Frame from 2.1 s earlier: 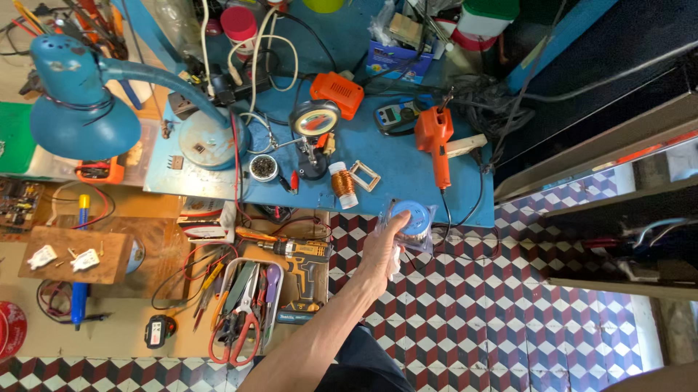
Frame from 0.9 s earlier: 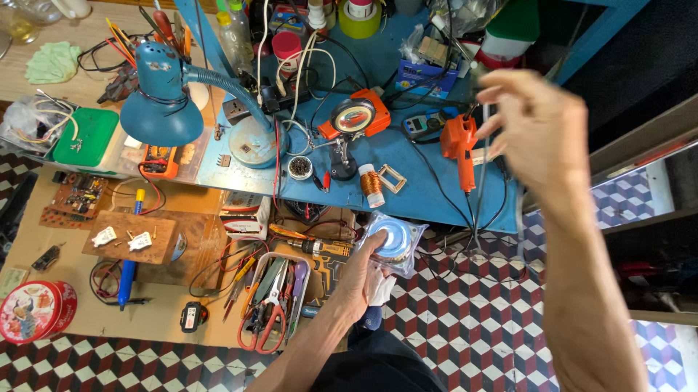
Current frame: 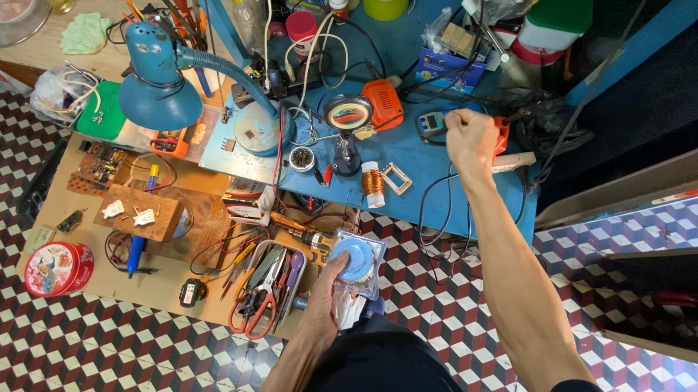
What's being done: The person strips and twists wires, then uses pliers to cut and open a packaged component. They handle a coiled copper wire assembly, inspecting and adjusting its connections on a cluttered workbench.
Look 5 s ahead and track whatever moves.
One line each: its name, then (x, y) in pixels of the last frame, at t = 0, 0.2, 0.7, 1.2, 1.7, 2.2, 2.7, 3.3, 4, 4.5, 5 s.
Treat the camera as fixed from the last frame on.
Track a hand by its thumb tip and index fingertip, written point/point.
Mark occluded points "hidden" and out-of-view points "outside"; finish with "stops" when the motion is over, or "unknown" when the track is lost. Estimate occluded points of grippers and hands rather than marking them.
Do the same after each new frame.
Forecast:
blue-lidded container in clear plastic bag: (357, 262) (365, 262) (362, 262) (349, 274) (322, 315) (275, 352) (269, 364) (364, 276) (450, 194) (438, 210) (438, 210)
black power cord with yellow plug: (449, 180) (471, 189) (538, 170) (522, 171) (510, 235) (444, 252) (420, 258) (516, 353) (541, 283) (516, 290) (156, 346)
crumpled white tissue: (349, 309) (357, 308) (355, 307) (344, 319) (321, 360) outside outside (358, 314) (434, 228) (391, 274) (112, 355)
left hand: (341, 256)/(360, 261) (348, 254)/(366, 263) (345, 256)/(366, 258) (334, 269)/(356, 271) (308, 306)/(336, 302) (260, 345)/(290, 333) (255, 357)/(284, 343) (360, 275)/(373, 269) (452, 187)/(446, 195) (407, 233)/(411, 242) (131, 373)/(150, 331)
right hand: (450, 114)/(449, 116) (478, 103)/(477, 102) (573, 111)/(560, 103) (579, 96)/(567, 95) (567, 170)/(551, 154) (483, 199)/(478, 189) (456, 210)/(451, 199) (561, 290)/(548, 275) (575, 301)/(567, 289) (533, 310)/(538, 299) (190, 360)/(186, 334)

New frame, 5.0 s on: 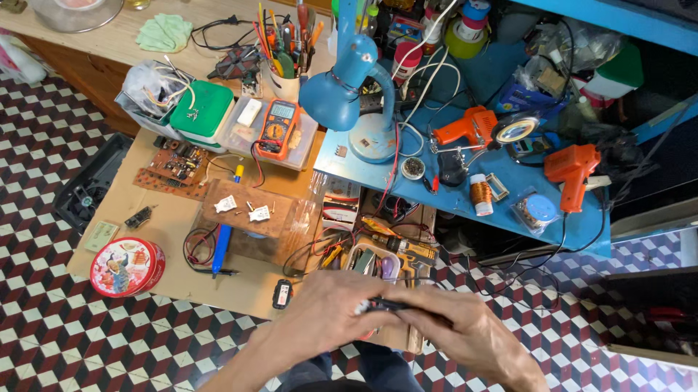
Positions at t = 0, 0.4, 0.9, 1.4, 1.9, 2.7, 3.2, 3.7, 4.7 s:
black power cord with yellow plug: (387, 305) (326, 253) (306, 188) (285, 190) (268, 186) (296, 205) (302, 207) (296, 214) (297, 219)
crumpled white tissue: (363, 308) (238, 296) (255, 247) (250, 248) (311, 183) (307, 185) (310, 189) (298, 196) (292, 185)
left hand: (399, 320)/(395, 288) (273, 246)/(283, 239) (261, 194)/(275, 204) (272, 220)/(269, 242) (327, 170)/(330, 156) (327, 173)/(333, 169) (330, 169)/(337, 176) (314, 165)/(322, 167) (307, 159)/(312, 155)
right hand: (409, 320)/(395, 299) (398, 272)/(389, 268) (385, 198)/(378, 190) (361, 168)/(363, 164) (336, 168)/(337, 165) (347, 168)/(344, 165) (353, 167)/(347, 170) (394, 211)/(384, 222) (345, 277)/(352, 284)

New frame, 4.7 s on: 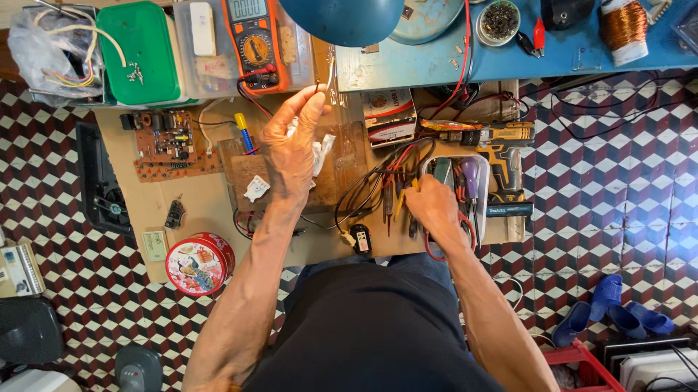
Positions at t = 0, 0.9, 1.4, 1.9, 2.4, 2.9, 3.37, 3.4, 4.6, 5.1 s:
yellow-handled pliers: (414, 187) (420, 164) (387, 117) (383, 113) (382, 112) (383, 113) (388, 112) (388, 113) (454, 210) (454, 210)
crumpled white tissue: (321, 152) (326, 135) (334, 138) (336, 135) (337, 136) (341, 143) (337, 126) stops
left hand: (320, 101)/(320, 86) (352, 115)/(354, 101) (354, 108)/(356, 99) (351, 106)/(351, 97) (350, 103)/(350, 96) (350, 103)/(349, 99) (350, 103)/(353, 101) (351, 103)/(354, 101) (367, 112)/(372, 107) (365, 110)/(370, 103)
right hand: (413, 190)/(422, 190) (405, 184)/(414, 184) (391, 132)/(398, 111) (386, 127)/(393, 99) (378, 125)/(389, 106) (382, 125)/(393, 112) (393, 121)/(401, 114) (394, 121)/(401, 114) (433, 133)/(436, 117) (378, 109)/(382, 95)

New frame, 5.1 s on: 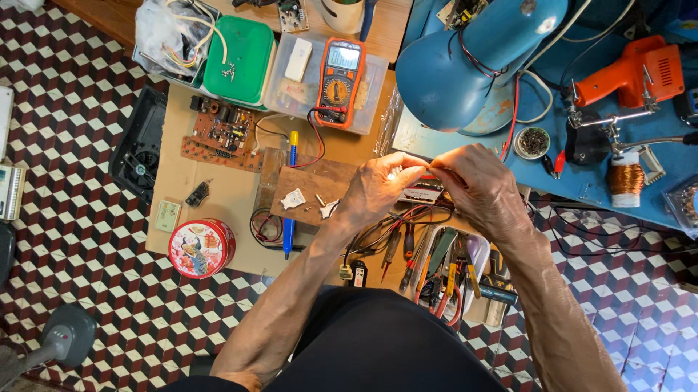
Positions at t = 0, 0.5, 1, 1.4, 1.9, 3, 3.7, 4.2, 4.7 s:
black power cord with yellow plug: (382, 226) (379, 227) (379, 226) (371, 186) (350, 196) (422, 234) (430, 223) (440, 222) (429, 249)
crumpled white tissue: (394, 174) (387, 165) (384, 199) (352, 203) (272, 201) (387, 242) (392, 246) (400, 253) (410, 240)
left hand: (420, 170)/(424, 166) (414, 159)/(415, 159) (406, 156)/(415, 167) (362, 143)/(378, 144) (237, 138)/(261, 128) (416, 248)/(421, 230) (423, 234)/(425, 216) (435, 232)/(441, 215) (444, 224)/(450, 205)
right hand: (434, 173)/(440, 164) (462, 155)/(456, 160) (440, 150)/(435, 152) (372, 213)/(364, 195) (383, 217)/(375, 209) (450, 214)/(442, 209) (459, 210)/(452, 211) (466, 216)/(461, 215) (465, 212)/(462, 215)

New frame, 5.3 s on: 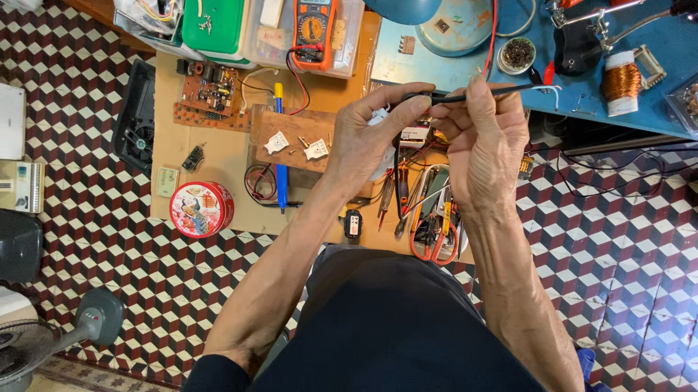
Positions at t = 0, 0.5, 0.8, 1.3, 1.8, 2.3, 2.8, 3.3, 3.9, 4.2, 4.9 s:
black power cord with yellow plug: (401, 131) (424, 129) (420, 142) (430, 143) (425, 162) (440, 165) (423, 139) (431, 142) (414, 135) (395, 146) (372, 159)
crumpled white tissue: (381, 136) (400, 125) (391, 121) (400, 148) (375, 186) (398, 171) (391, 175) (412, 182) (388, 180) (359, 186) hidden
left hand: (419, 110)/(427, 92) (441, 117)/(446, 100) (426, 108)/(424, 100) (422, 126)/(426, 107) (424, 150)/(416, 143) (431, 174)/(432, 173) (404, 113)/(416, 104) (433, 130)/(447, 136) (393, 121)/(418, 126) (378, 133)/(399, 138) (376, 138)/(378, 121)
right hand: (481, 88)/(473, 87) (477, 103)/(458, 106) (460, 117)/(446, 126) (444, 110)/(434, 104) (439, 142)/(438, 124) (465, 131)/(453, 127) (459, 145)/(457, 142) (448, 153)/(439, 161) (430, 153)/(421, 154) (418, 165)/(410, 167) (384, 186)/(370, 186)

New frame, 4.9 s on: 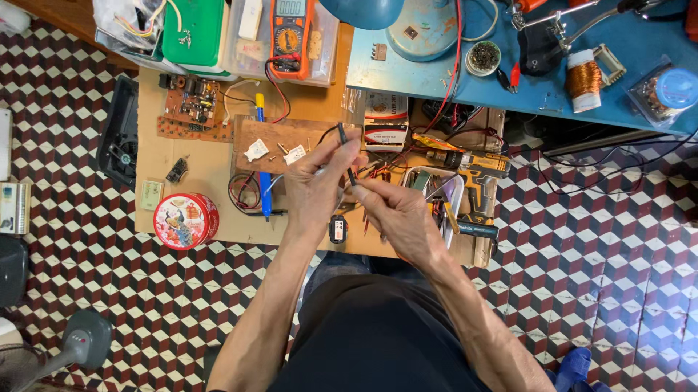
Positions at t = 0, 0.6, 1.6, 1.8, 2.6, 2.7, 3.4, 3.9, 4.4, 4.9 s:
black power cord with yellow plug: (349, 166) (247, 132) (290, 271) (403, 348) (374, 388) (371, 376) (384, 370) (401, 376) (392, 390) (395, 381)
crumpled white tissue: hidden hidden (63, 270) (236, 303) outside outside hidden hidden outside outside
left hand: (351, 145)/(353, 129) outside outside (223, 258)/(246, 227) (351, 391)/outside (350, 383)/(364, 386) (370, 377)/(376, 359) outside/(389, 380) outside/(391, 378) (368, 382)/(388, 361)
right hand: (362, 192)/(349, 192) (467, 102)/(480, 111) unknown

